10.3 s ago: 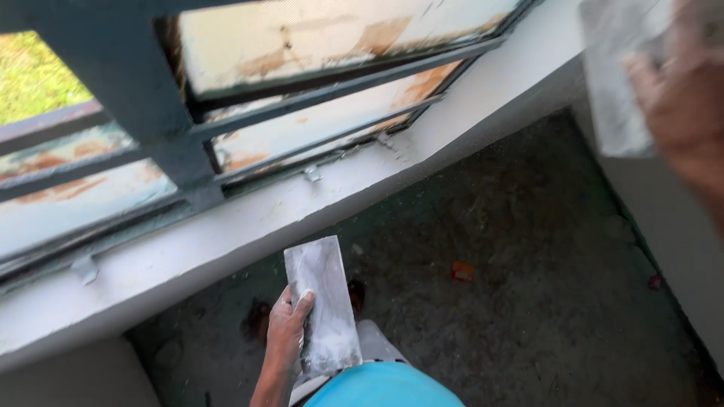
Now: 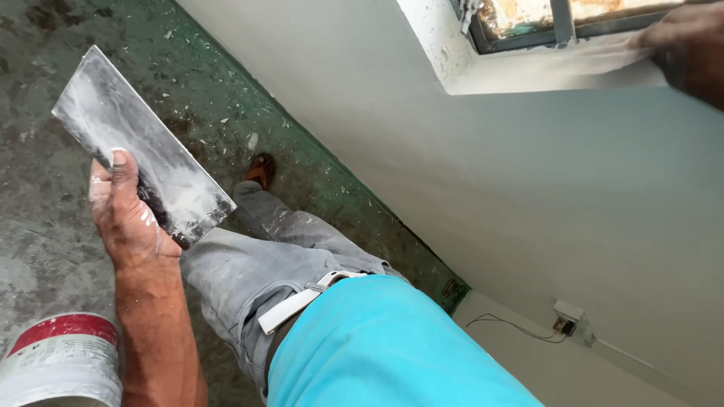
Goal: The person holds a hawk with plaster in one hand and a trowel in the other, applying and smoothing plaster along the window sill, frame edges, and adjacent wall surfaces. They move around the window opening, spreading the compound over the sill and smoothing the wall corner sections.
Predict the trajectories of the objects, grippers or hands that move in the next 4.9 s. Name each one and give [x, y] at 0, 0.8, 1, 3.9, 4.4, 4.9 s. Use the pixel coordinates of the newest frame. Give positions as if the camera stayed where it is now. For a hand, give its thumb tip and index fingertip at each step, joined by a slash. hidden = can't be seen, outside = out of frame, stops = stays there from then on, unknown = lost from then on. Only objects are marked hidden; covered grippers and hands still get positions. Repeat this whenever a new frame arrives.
small dark steel plastering blade: [143, 145] [153, 148] [149, 146] [168, 132] [165, 132] [150, 134]
large plaster-coated steel blade: [611, 62] [562, 45] [553, 43] hidden hidden [645, 1]
left hand: [120, 154]/[121, 137] [123, 155]/[123, 140] [125, 155]/[125, 137] [145, 134]/[147, 118] [138, 137]/[139, 118] [122, 134]/[128, 113]
right hand: [666, 53]/[659, 47] [611, 57]/[599, 46] [600, 50]/[592, 43] unknown

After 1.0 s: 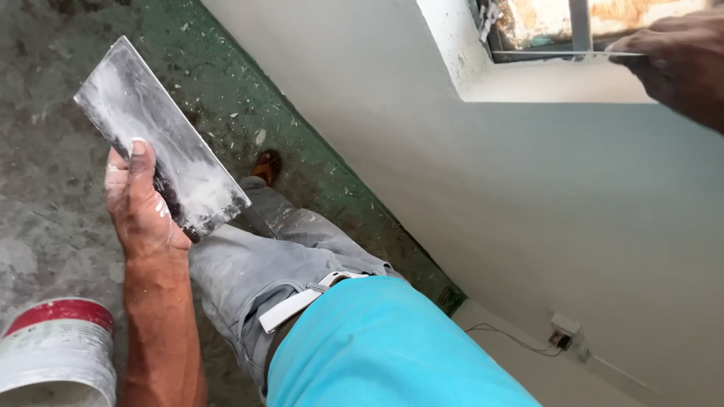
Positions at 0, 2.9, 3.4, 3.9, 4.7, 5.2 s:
small dark steel plastering blade: [162, 138] [181, 125] [178, 125] [164, 126] [355, 130] outside
large plaster-coated steel blade: [571, 53] hidden hidden [666, 15] [457, 134] [495, 54]
left hand: [137, 146]/[138, 129] [158, 127]/[161, 111] [152, 129]/[153, 110] [136, 125]/[143, 104] [354, 110]/[356, 102] outside

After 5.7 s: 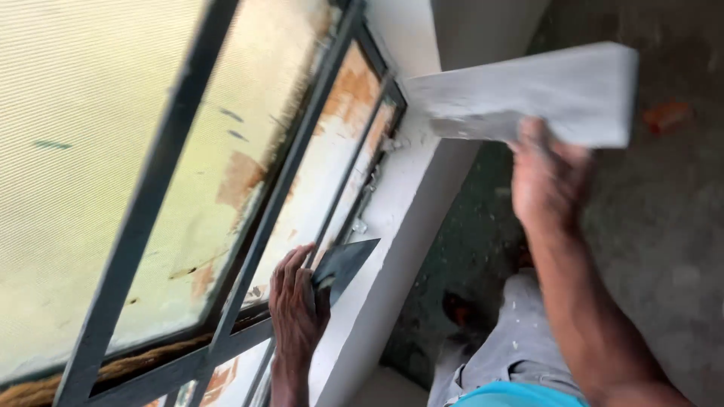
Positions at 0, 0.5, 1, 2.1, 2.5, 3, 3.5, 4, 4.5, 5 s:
small dark steel plastering blade: [342, 269] [332, 267] [337, 277] [330, 281] [334, 278] [328, 280] [330, 279] [325, 286] stops
large plaster-coated steel blade: [532, 96] [455, 67] [446, 92] [471, 93] [478, 96] [469, 82] [455, 82] [458, 79] [453, 86] [450, 91]
left hand: [318, 281]/[315, 272] [319, 278]/[306, 251] [327, 274]/[317, 271] [321, 281]/[309, 274] [324, 280]/[312, 273] [313, 281]/[302, 274] stops
right hand: [536, 127]/[547, 104] [456, 77]/[454, 78] [460, 105]/[457, 112] [466, 95]/[475, 91] [468, 96]/[471, 92] [466, 97]/[470, 93] [449, 99]/[460, 97] [456, 97]/[461, 99] [461, 99]/[463, 100] [454, 108]/[458, 109]

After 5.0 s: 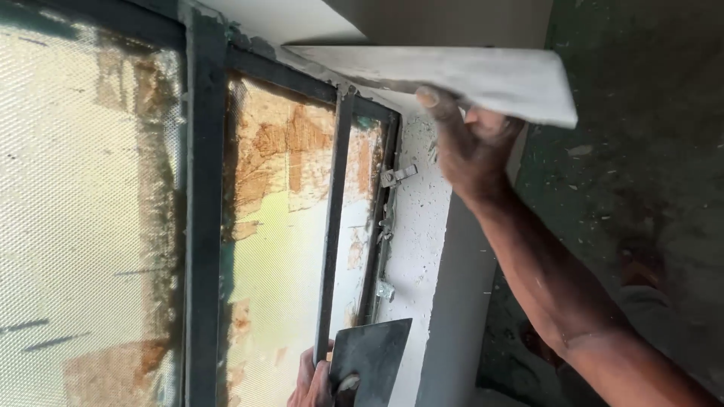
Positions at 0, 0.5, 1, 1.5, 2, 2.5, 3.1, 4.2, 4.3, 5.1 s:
small dark steel plastering blade: [369, 364] [371, 367] [370, 366] [370, 371] [370, 368] [367, 371] [368, 367] [373, 369] [371, 371] [349, 360]
large plaster-coated steel blade: [447, 79] [457, 97] [452, 110] [498, 123] [520, 128] [508, 145] [458, 119] [584, 255] [584, 310] [579, 256]
left hand: [356, 372]/[341, 360] [355, 377]/[342, 362] [358, 378]/[341, 368] [359, 384]/[339, 371] [356, 379]/[342, 365] [355, 386]/[339, 371] [354, 379]/[339, 366] [354, 375]/[343, 358] [353, 377]/[340, 360] [330, 380]/[327, 369]
right hand: [461, 103]/[470, 101] [465, 106]/[477, 89] [465, 108]/[488, 94] [461, 113]/[464, 108] [483, 129]/[485, 137] [455, 128]/[459, 117] [431, 120]/[444, 108] [578, 287]/[579, 266] [598, 314]/[593, 306] [479, 344]/[525, 221]

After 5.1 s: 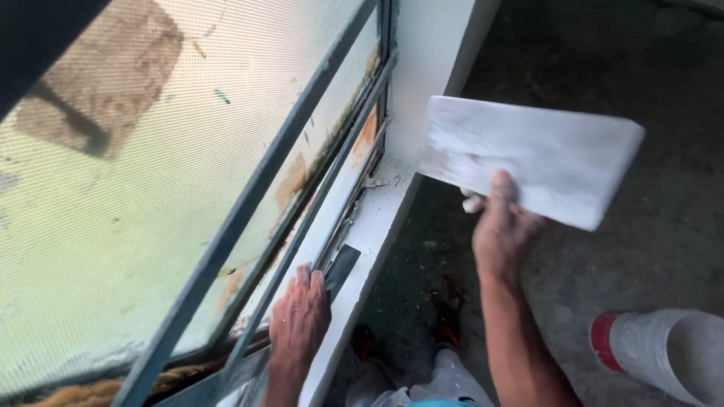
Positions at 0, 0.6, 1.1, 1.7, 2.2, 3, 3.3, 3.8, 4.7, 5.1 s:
large plaster-coated steel blade: [526, 158] [446, 101] [466, 103] [459, 101] [454, 100] [490, 115] [492, 109] [458, 111] [428, 114] [442, 111]
left hand: [320, 288]/[315, 282] [321, 290]/[315, 272] [321, 294]/[318, 273] [321, 295]/[319, 275] [324, 299]/[318, 273] [321, 293]/[318, 274] [321, 291]/[317, 280] [323, 287]/[318, 277] [322, 296]/[319, 277] [324, 304]/[318, 275]
right hand: [504, 175]/[505, 163] [421, 121]/[428, 118] [432, 120]/[444, 117] [430, 120]/[449, 118] [425, 123]/[444, 120] [470, 128]/[482, 116] [471, 128]/[484, 115] [459, 125]/[471, 112] [406, 137]/[442, 128] [419, 125]/[444, 120]

